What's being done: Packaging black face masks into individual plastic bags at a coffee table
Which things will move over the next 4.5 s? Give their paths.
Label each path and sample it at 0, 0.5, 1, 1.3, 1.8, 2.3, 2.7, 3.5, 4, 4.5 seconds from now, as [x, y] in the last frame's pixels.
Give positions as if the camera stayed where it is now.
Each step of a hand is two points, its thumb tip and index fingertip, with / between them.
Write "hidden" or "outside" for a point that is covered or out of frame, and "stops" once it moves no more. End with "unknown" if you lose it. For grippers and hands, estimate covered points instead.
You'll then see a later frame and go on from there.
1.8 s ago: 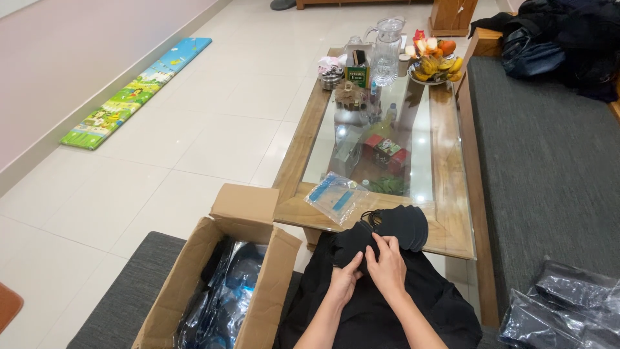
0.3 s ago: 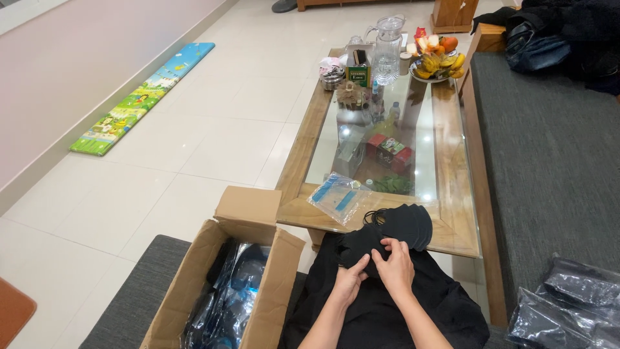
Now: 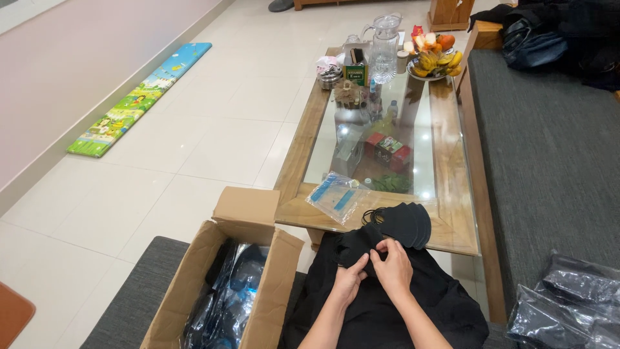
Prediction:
black face mask: hidden [366, 237] [366, 237] [366, 236] [366, 236] [366, 237] [372, 235] [406, 223] stops
right hand: [373, 251]/[379, 249] [369, 254]/[374, 251] [370, 253]/[374, 250] [374, 249]/[377, 248] [373, 249]/[377, 246] [375, 249]/[378, 249] [384, 242]/[383, 245] [416, 228]/[420, 228] [414, 230]/[431, 222] [381, 245]/[383, 233]

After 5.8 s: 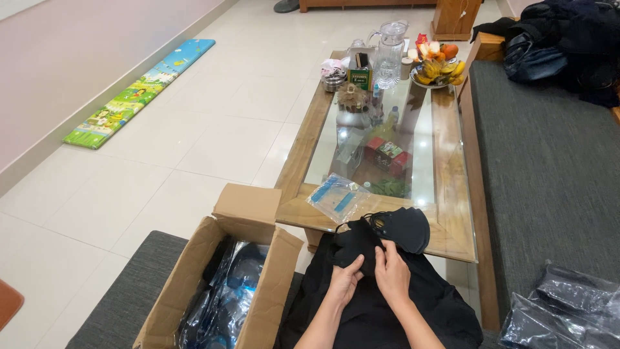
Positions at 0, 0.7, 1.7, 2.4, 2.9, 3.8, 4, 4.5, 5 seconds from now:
black face mask: [366, 239] [406, 227] [409, 227] [409, 227] [409, 227] hidden hidden hidden hidden
black face mask: hidden hidden hidden hidden [359, 241] [407, 224] stops
left hand: [363, 257]/[356, 245] [358, 254]/[354, 245] [365, 259]/[359, 248] [374, 266]/[368, 251] [363, 257]/[358, 246] [359, 255]/[354, 245] [360, 256]/[354, 246] [362, 256]/[354, 244] [367, 260]/[364, 251]
right hand: [379, 249]/[380, 245] [415, 235]/[422, 234] [373, 252]/[378, 231] [373, 243]/[374, 226] [369, 252]/[371, 245] [413, 236]/[419, 235] [416, 240]/[426, 234] [403, 240]/[411, 231] [375, 256]/[379, 234]

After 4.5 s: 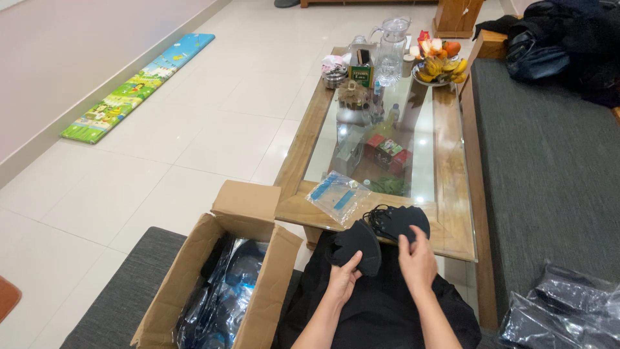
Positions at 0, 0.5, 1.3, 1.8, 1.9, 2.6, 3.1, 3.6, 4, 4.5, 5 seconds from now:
black face mask: hidden hidden hidden hidden hidden hidden [363, 237] [360, 235] [377, 226] [406, 225] [406, 226]
left hand: [360, 254]/[353, 241] [365, 258]/[362, 248] [371, 264]/[368, 251] [369, 262]/[366, 250] [367, 260]/[363, 249] [364, 257]/[362, 249] [363, 256]/[359, 250] stops
right hand: [402, 238]/[410, 228] [374, 253]/[378, 231] [374, 243]/[375, 224] [373, 246]/[375, 241] [373, 249]/[375, 241] [370, 253]/[372, 232] [369, 253]/[372, 249] [372, 253]/[369, 249] [394, 238]/[397, 237] [415, 238]/[423, 231] [413, 238]/[419, 231]

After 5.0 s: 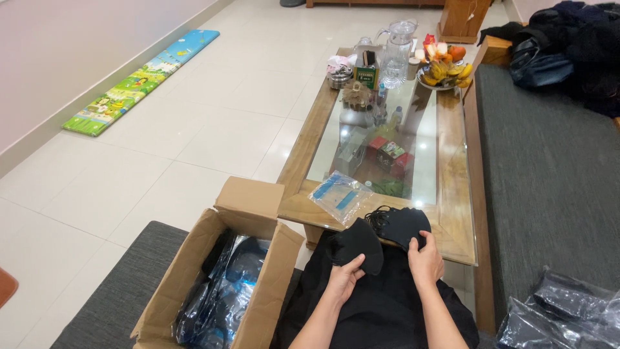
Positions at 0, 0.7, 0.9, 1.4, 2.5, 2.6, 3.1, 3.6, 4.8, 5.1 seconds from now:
black face mask: hidden hidden hidden hidden [380, 226] [394, 218] [408, 227] stops
left hand: [363, 257]/[359, 245] [368, 259]/[365, 250] [371, 263]/[367, 251] [374, 267]/[368, 253] [363, 257]/[358, 247] [363, 256]/[359, 249] [364, 258]/[359, 249] [367, 259]/[362, 248] [370, 262]/[365, 250] [365, 258]/[362, 249]
right hand: [414, 239]/[420, 233] [377, 258]/[383, 236] [379, 253]/[386, 231] [378, 243]/[379, 238] [394, 239]/[393, 237] [402, 234]/[404, 237] [413, 241]/[427, 237] [390, 245]/[403, 234] [376, 253]/[380, 246] [370, 258]/[373, 248]

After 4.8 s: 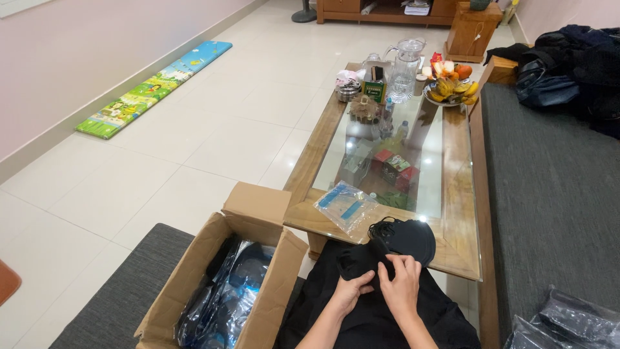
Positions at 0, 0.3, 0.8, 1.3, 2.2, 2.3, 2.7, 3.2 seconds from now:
black face mask: hidden [371, 250] [393, 231] [413, 238] [419, 238] stops
right hand: [381, 265]/[385, 257] [375, 269]/[378, 260] [405, 242]/[406, 242] [418, 250]/[431, 245] [389, 253]/[391, 243] [385, 252]/[390, 239] [385, 253]/[387, 235] [384, 253]/[385, 249]

